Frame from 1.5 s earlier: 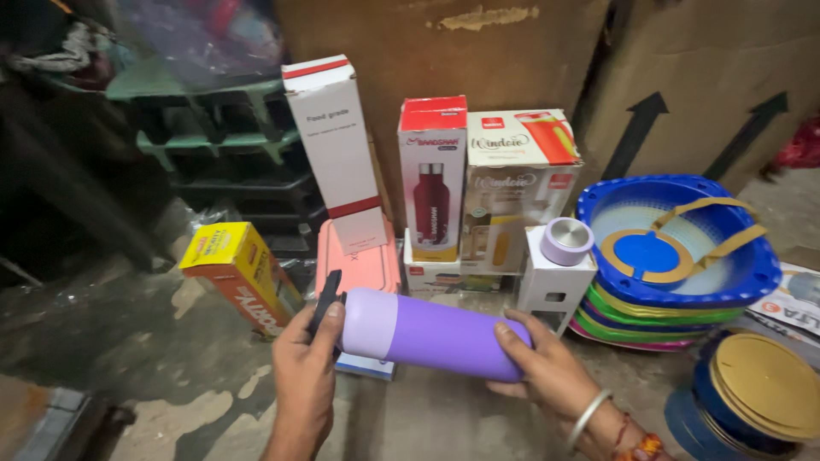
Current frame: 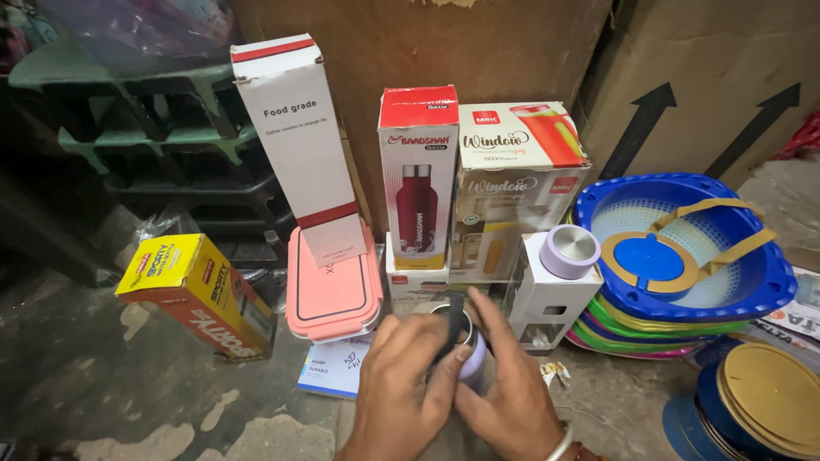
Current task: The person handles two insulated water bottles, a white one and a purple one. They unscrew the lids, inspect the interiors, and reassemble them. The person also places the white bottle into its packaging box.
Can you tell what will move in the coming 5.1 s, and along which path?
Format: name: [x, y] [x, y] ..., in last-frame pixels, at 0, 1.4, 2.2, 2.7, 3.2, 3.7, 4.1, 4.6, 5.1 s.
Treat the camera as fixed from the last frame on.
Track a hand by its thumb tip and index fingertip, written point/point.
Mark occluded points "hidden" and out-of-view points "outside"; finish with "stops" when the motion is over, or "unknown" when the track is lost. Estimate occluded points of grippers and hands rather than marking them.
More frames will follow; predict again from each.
purple insulated bottle with black strap: [469, 352] [467, 344] [462, 347] [457, 348] [461, 344] [464, 353] [472, 344] [447, 341] [427, 347]
left hand: [459, 350]/[449, 335] [442, 338]/[426, 291] [455, 339]/[445, 315] [437, 339]/[432, 315] [464, 344]/[444, 301] [421, 337]/[430, 327] [400, 352]/[396, 347] [337, 311]/[369, 332] [297, 311]/[336, 320]
right hand: [443, 374]/[480, 289] [463, 354]/[487, 310] [460, 358]/[478, 308] [453, 358]/[472, 306] [470, 359]/[467, 310] [465, 345]/[493, 334] [535, 305]/[533, 319] [567, 293]/[544, 276] [548, 317]/[537, 301]

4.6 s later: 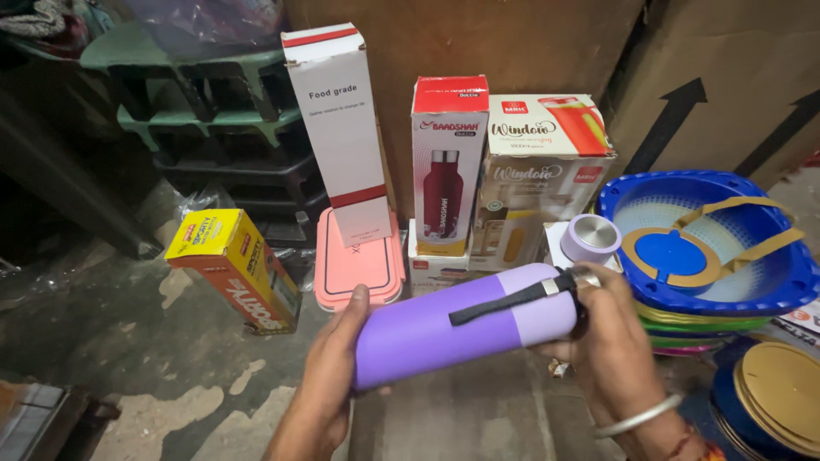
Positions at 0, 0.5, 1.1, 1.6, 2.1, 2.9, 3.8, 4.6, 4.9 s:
purple insulated bottle with black strap: [464, 325] [444, 329] [426, 305] [417, 294] [433, 297] [459, 319] [460, 324] [481, 331] [498, 316]
left hand: [361, 289]/[389, 313] [323, 287]/[358, 300] [303, 265]/[347, 292] [296, 262]/[334, 291] [354, 293]/[339, 245] [466, 355]/[442, 284] [481, 361]/[446, 286] [493, 364]/[462, 289] [484, 352]/[456, 285]
right hand: [586, 285]/[563, 268] [565, 306]/[555, 292] [550, 281]/[538, 275] [542, 278]/[531, 265] [555, 284]/[540, 313] [524, 324]/[499, 342] [449, 365]/[451, 297] [448, 369]/[488, 270] [494, 325]/[533, 252]

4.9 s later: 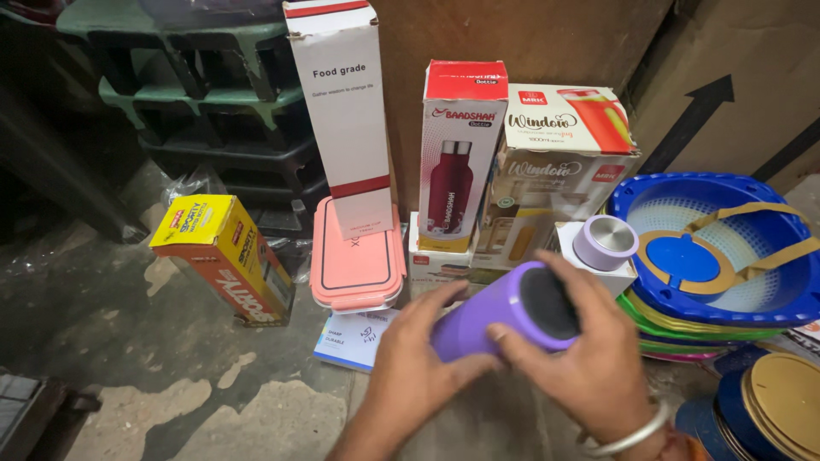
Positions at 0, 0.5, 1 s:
purple insulated bottle with black strap: [502, 318] [517, 290] [471, 311]
left hand: [487, 354]/[459, 283] [375, 274]/[394, 297] [349, 271]/[347, 259]
right hand: [499, 327]/[542, 252] [637, 268]/[613, 232] [601, 274]/[569, 270]

